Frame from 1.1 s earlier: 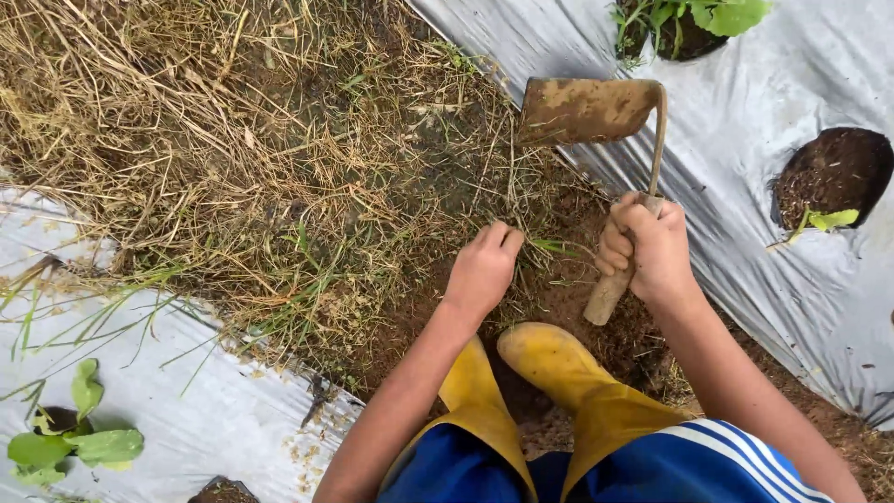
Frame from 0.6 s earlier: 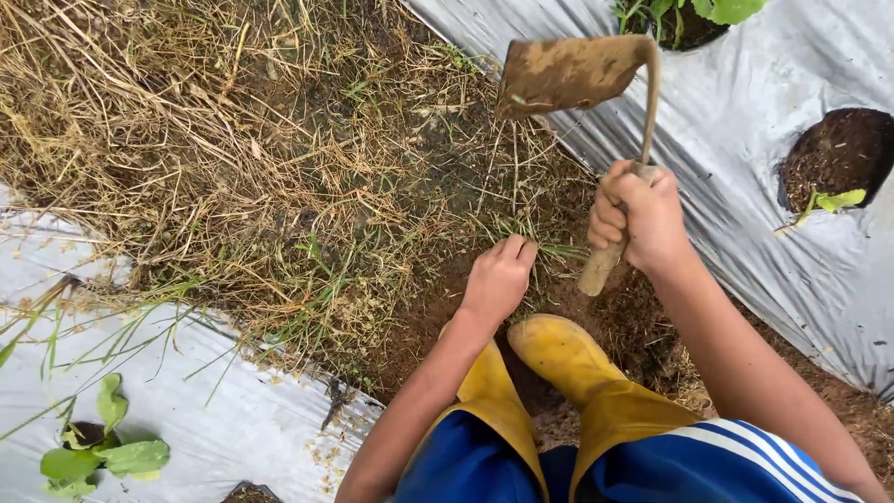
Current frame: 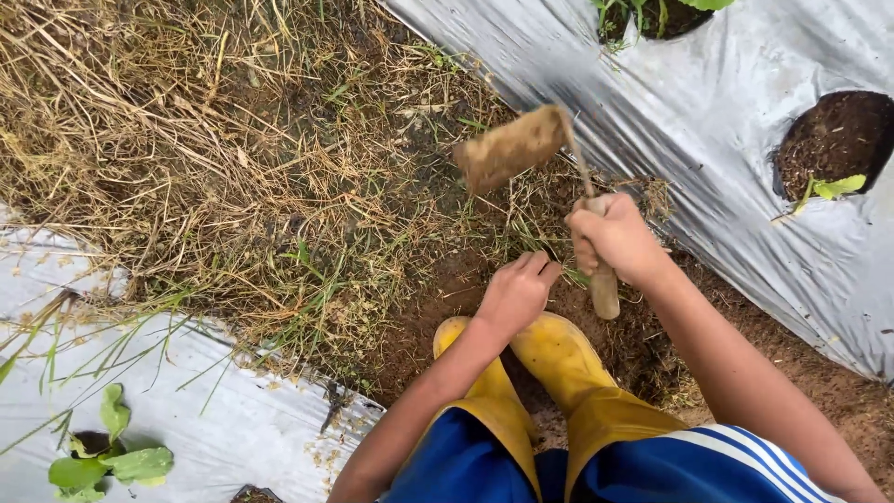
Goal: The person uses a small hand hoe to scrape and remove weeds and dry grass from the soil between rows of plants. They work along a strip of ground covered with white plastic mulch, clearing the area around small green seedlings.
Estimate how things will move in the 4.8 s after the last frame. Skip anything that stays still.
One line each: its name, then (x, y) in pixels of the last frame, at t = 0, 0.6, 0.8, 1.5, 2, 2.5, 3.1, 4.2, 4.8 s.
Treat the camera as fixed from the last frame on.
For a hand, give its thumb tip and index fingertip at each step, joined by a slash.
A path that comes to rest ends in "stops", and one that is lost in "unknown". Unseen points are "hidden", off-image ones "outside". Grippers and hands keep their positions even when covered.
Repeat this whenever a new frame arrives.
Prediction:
small hand hoe with wooden handle: (570, 161) (559, 205) (570, 170) (566, 215) (561, 231) (612, 229) (544, 228) (632, 230) (615, 221)
clump of green grass weeds: (556, 263) (555, 269) (555, 281) (561, 299) (557, 296) (583, 314) (591, 329) (666, 359) (666, 359)
left hand: (549, 272)/(555, 273) (545, 280)/(549, 278) (544, 284)/(551, 283) (547, 295)/(555, 286) (552, 299)/(560, 291) (555, 313)/(572, 309) (573, 327)/(584, 321) (549, 315)/(553, 298) (573, 314)/(591, 308)
right hand: (575, 224)/(579, 244) (566, 256)/(582, 272) (581, 238)/(595, 253) (572, 263)/(585, 276) (579, 273)/(595, 288) (620, 276)/(638, 289) (554, 266)/(577, 282) (634, 278)/(653, 296) (610, 265)/(633, 289)

